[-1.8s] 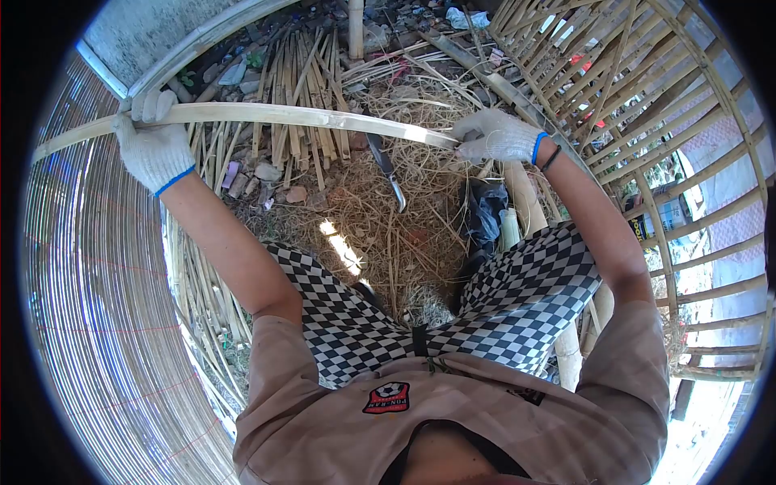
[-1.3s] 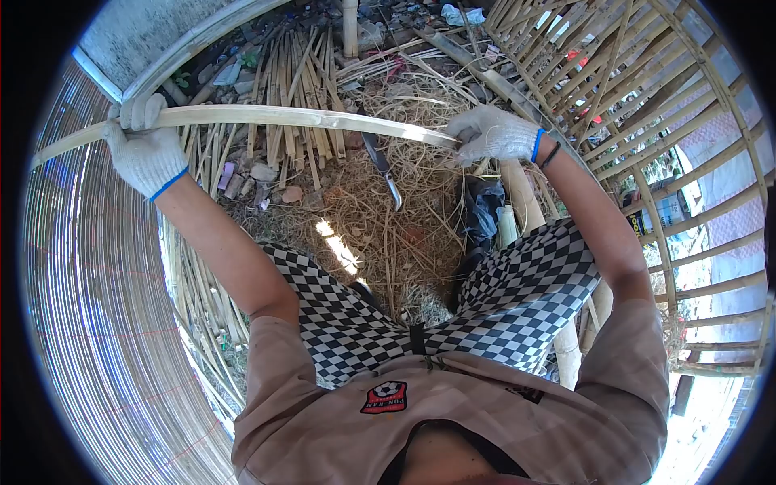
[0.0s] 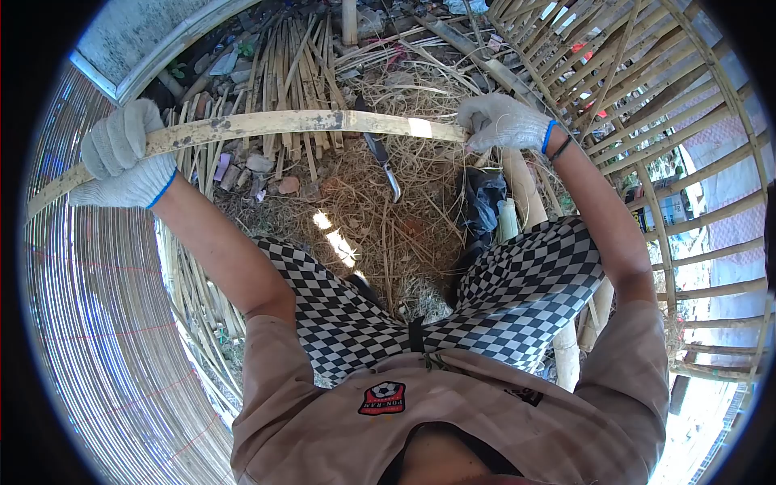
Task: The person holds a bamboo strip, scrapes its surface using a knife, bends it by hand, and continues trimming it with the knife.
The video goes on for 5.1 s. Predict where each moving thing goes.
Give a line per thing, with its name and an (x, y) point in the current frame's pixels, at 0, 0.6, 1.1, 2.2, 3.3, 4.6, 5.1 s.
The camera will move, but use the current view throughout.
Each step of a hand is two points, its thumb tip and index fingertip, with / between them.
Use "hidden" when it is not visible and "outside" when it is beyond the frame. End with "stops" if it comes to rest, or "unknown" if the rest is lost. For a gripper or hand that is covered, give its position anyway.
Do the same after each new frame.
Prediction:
bamboo strip with dark blotches: (267, 122) (260, 125) (288, 90) (341, 66) (287, 88) stops
long pale bamboo strip: hidden hidden hidden hidden (214, 250) (221, 257) (251, 261)
left hand: (73, 200)/(101, 182) (76, 187)/(106, 176) (145, 113)/(186, 100) (286, 63)/(286, 67) (248, 304)/(243, 306) (273, 364)/(272, 377) (246, 402)/(246, 411)
right hand: (471, 149)/(470, 129) (472, 159)/(464, 146) (477, 162)/(485, 153) (388, 120)/(394, 127) (434, 136)/(429, 116) (424, 141)/(421, 128) (419, 150)/(418, 139)

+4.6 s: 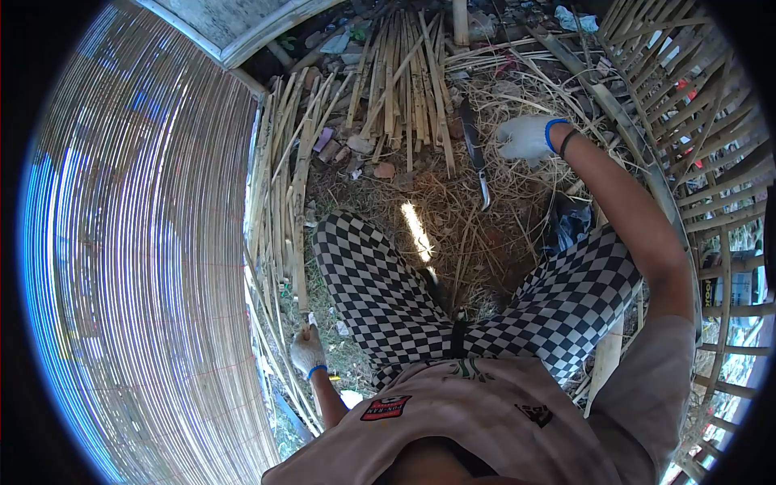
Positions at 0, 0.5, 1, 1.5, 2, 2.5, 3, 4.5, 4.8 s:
long pale bamboo strip: (298, 218) (325, 229) (316, 185) (320, 46) (311, 66) (237, 135) (216, 147) (189, 164) (178, 180)
long knife with metal handle: (475, 156) (475, 156) (475, 156) (475, 156) (475, 156) (472, 156) (476, 154) (452, 149) (412, 124)
left hand: (314, 325)/(310, 336) (276, 350)/(272, 357) (210, 206)/(205, 216) (145, 70)/(101, 124) (198, 117)/(225, 105) (159, 202)/(189, 180) (155, 221)/(180, 177) (143, 165)/(173, 123) (139, 183)/(185, 170)
right hand: (507, 155)/(508, 142) (501, 163)/(504, 152) (497, 135)/(491, 76) (510, 82)/(512, 78) (445, 41)/(445, 31) (462, 175)/(473, 170) (463, 181)/(474, 185) (427, 182)/(424, 179) (371, 177)/(373, 169)

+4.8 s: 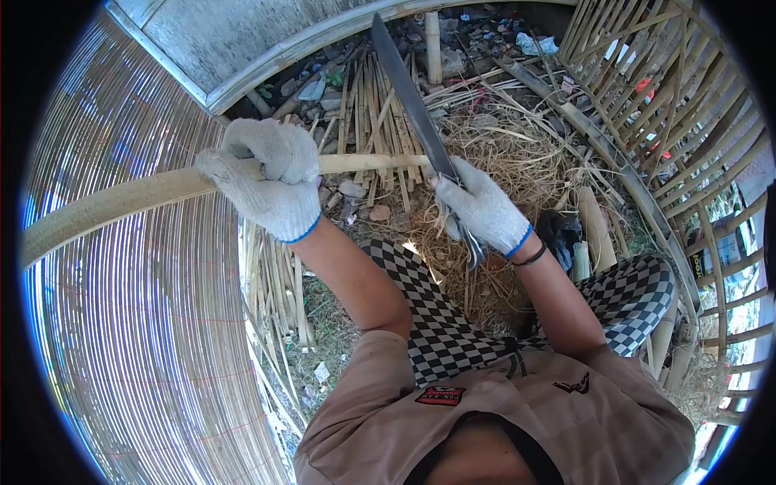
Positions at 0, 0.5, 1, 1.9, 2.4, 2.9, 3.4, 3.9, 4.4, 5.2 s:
long pale bamboo strip: (255, 170) (308, 158) (332, 145) (317, 147) (328, 147) (325, 153) (321, 159) (320, 158) (331, 155) (334, 161)
long knife with metal handle: (436, 152) (383, 163) (367, 162) (400, 162) (434, 168) (428, 170) (441, 172) (466, 182) (457, 172) (463, 180)
left hand: (195, 167)/(266, 158) (234, 161)/(301, 162) (242, 148)/(314, 159) (207, 136)/(256, 170) (210, 131)/(268, 166) (203, 136)/(251, 161) (212, 136)/(248, 171) (212, 136)/(246, 171) (216, 126)/(253, 156) (217, 122)/(255, 152)
right hand: (438, 188)/(434, 183) (416, 193)/(423, 188) (418, 190)/(425, 180) (424, 182)/(427, 177) (443, 180)/(446, 180) (442, 178)/(447, 176) (452, 178)/(452, 184) (468, 188)/(469, 192) (457, 174)/(462, 179) (466, 185)/(469, 188)

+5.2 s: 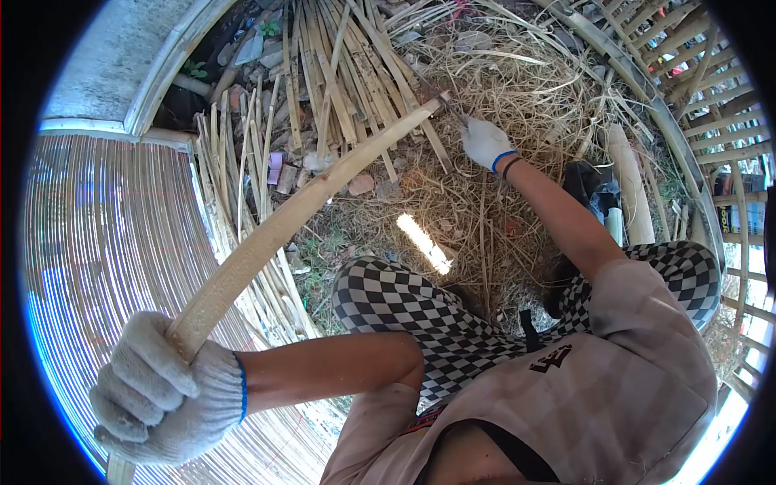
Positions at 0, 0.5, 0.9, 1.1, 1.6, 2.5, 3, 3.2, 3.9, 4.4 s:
long pale bamboo strip: (236, 273) (164, 345) (156, 466) (152, 383) (174, 451) (186, 427) (211, 407) (232, 371) (226, 352) (211, 280)
long knife with metal handle: (457, 113) (441, 98) (311, 243) (303, 321) (280, 328) (299, 267) (349, 192) (322, 252) (390, 156) (373, 165)
left hand: (92, 420)/(142, 433) (136, 445)/(142, 400) (150, 482)/(167, 474) (147, 423)/(126, 355) (149, 480)/(174, 449) outside/(200, 453) outside/(201, 461) outside/(194, 463) outside/(185, 446) (128, 435)/(149, 380)
right hand: (466, 134)/(470, 134) (458, 116)/(451, 99) (419, 291)/(416, 243) (421, 340)/(433, 320) (403, 358)/(407, 338) (422, 307)/(423, 282) (435, 242)/(439, 217) (422, 278)/(431, 261) (431, 208)/(441, 181) (404, 205)/(410, 193)

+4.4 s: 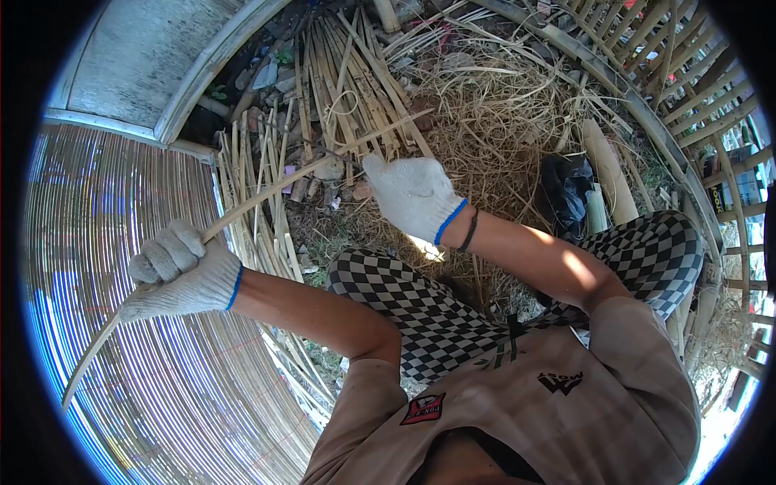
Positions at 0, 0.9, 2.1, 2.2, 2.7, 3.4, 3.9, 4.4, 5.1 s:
long pale bamboo strip: (230, 217) (227, 221) (237, 210) (238, 206) (224, 26) (246, 3) (253, 2) outside (250, 1)
long knife with metal handle: (354, 154) (379, 138) (417, 117) (417, 118) (424, 114) (414, 97) (417, 100) (427, 111) (426, 118)
right hand: (378, 184)/(383, 175) (415, 158)/(419, 152) (427, 130)/(433, 130) (430, 129)/(436, 129) (434, 127)/(438, 128) (421, 111)/(428, 115) (426, 119)/(430, 118) (430, 129)/(435, 130) (434, 132)/(438, 129)

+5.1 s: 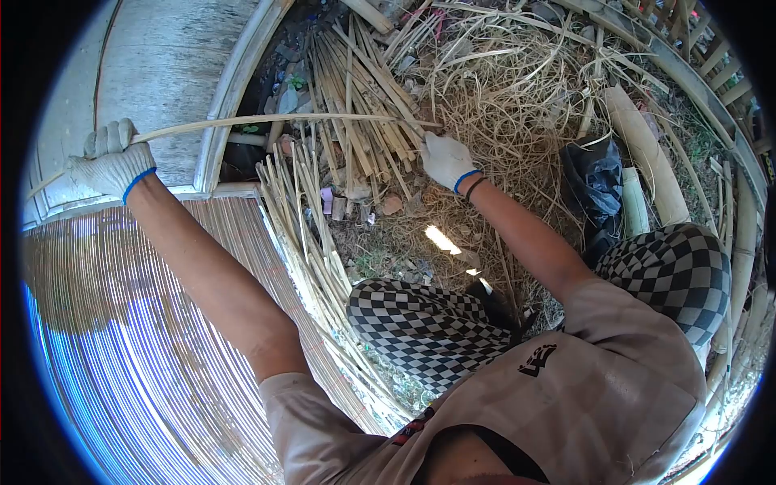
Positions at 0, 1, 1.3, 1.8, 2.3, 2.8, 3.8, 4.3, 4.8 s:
long pale bamboo strip: (188, 127) (142, 194) (125, 202) (119, 165) (128, 102) (153, 82) (206, 52) (188, 71) (182, 80)
long knife with metal handle: (416, 137) (441, 165) (374, 97) (191, 128) (190, 53) (212, 16) (216, 40) (188, 27) (264, 58)
left hand: (68, 166)/(97, 154) (67, 221)/(83, 204) (68, 251)/(79, 209) (56, 193)/(75, 157) unknown
right hand: (427, 150)/(433, 144) (432, 158)/(437, 170) (373, 129)/(375, 119) (195, 141)/(218, 147) (189, 72)/(225, 56) (218, 26)/(249, 18) (225, 52)/(249, 25) (216, 44)/(234, 17) (285, 72)/(300, 57)

